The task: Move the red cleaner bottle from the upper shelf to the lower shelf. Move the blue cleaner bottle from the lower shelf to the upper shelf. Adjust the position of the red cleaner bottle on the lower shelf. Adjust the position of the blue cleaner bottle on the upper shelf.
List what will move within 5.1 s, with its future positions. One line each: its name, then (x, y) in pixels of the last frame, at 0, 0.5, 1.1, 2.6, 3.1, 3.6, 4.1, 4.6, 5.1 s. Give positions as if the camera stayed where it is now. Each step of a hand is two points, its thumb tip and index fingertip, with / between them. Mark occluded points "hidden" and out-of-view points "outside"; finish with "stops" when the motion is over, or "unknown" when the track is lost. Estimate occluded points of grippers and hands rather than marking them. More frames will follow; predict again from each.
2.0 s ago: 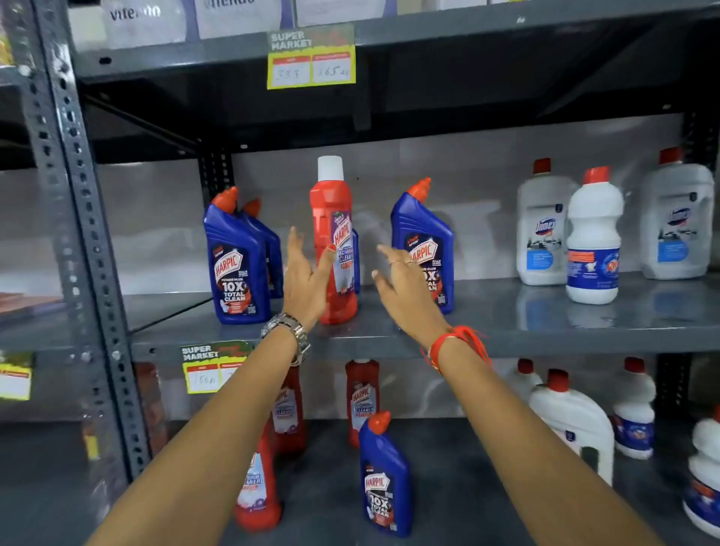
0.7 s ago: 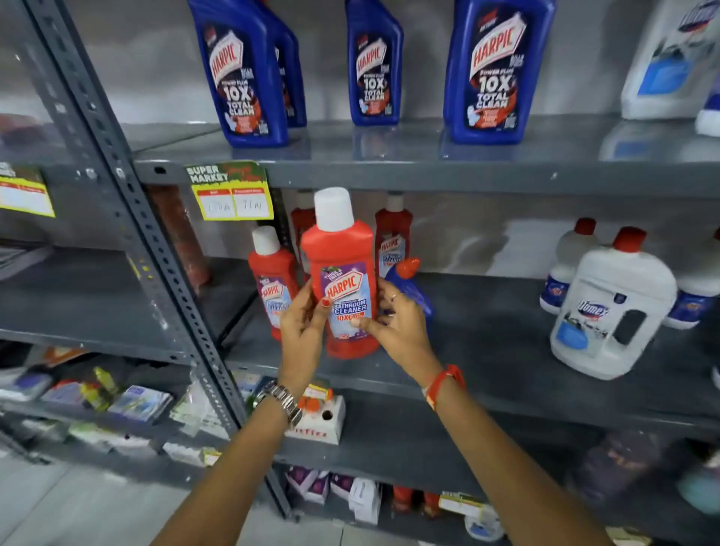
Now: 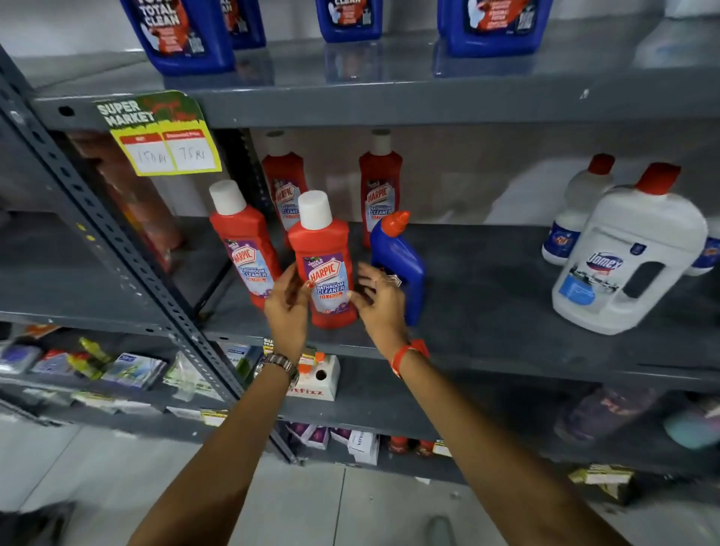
red Harpic cleaner bottle with white cap: (323, 265) (323, 267) (323, 267) (323, 267) (325, 265) (367, 256) stops
blue Harpic cleaner bottle with orange cap: (399, 268) (402, 270) (431, 291) outside outside outside outside outside outside
left hand: (310, 285)/(301, 265) (386, 282)/(374, 261) (409, 280)/(409, 266) outside (304, 287)/(294, 263) (346, 277)/(344, 253) (329, 253)/(327, 243) outside (321, 24)/outside
right hand: (351, 295)/(356, 269) (403, 302)/(419, 277) (444, 321)/(452, 295) (381, 16)/outside (334, 289)/(345, 258) (373, 276)/(383, 257) (393, 241)/(403, 217) (368, 4)/outside (347, 31)/outside

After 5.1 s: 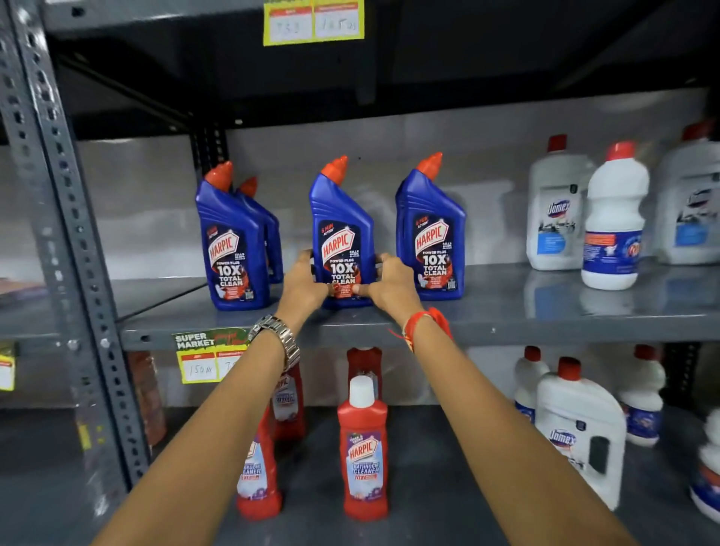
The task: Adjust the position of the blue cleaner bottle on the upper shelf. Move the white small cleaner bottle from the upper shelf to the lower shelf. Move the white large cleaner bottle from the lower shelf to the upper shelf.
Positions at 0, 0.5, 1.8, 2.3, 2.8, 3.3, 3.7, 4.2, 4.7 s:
blue Harpic cleaner bottle with orange cap: (342, 239) (341, 255) stops
small white bottle with red cap and blue label: (614, 220) (614, 220) (659, 218) (583, 387) (499, 459) (510, 453) (513, 462) stops
large white Domex bottle with handle: (579, 433) (579, 433) (579, 433) (579, 433) (579, 433) (579, 433) (581, 430) (621, 462) outside
left hand: (332, 287)/(319, 253) (322, 245)/(288, 223) (691, 222)/(648, 222) (625, 418)/(584, 392) (523, 484)/(500, 463) (544, 481)/(500, 453) (575, 442)/(536, 414) (611, 471)/(592, 450) outside/(714, 383)
right hand: (349, 292)/(368, 268) (402, 269)/(412, 240) (655, 284)/(664, 255) (592, 469)/(591, 425) (508, 518)/(510, 478) (577, 480)/(585, 466) (613, 456)/(617, 440) (657, 486)/(654, 466) outside

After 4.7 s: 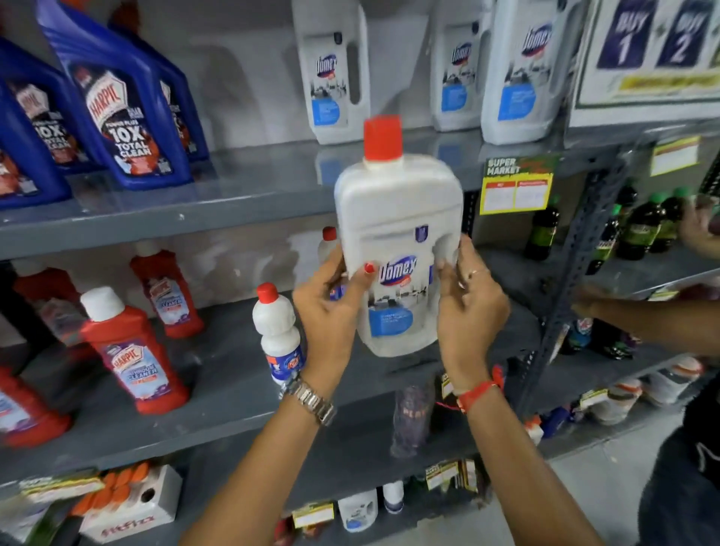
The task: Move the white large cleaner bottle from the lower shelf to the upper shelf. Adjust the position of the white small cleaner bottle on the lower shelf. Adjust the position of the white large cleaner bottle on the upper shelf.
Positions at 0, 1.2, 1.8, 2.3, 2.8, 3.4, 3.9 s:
small white bottle with red cap and blue label: (279, 335) (279, 335) (276, 335) (291, 330) (351, 315) stops
large white Domex bottle with handle: (398, 245) (336, 44) (335, 129) (335, 129) (335, 129) (335, 129) (338, 46)
left hand: (371, 263)/(362, 241) (305, 35)/(286, 35) (258, 318)/(249, 302) (295, 334)/(272, 314) (355, 318)/(333, 298) (337, 258)/(326, 240) (332, 131)/(291, 80)
right hand: (443, 262)/(460, 236) (379, 76)/(396, 43) (293, 362)/(293, 325) (286, 365)/(300, 334) (343, 346)/(359, 320) (370, 270)/(388, 242) (356, 147)/(390, 107)

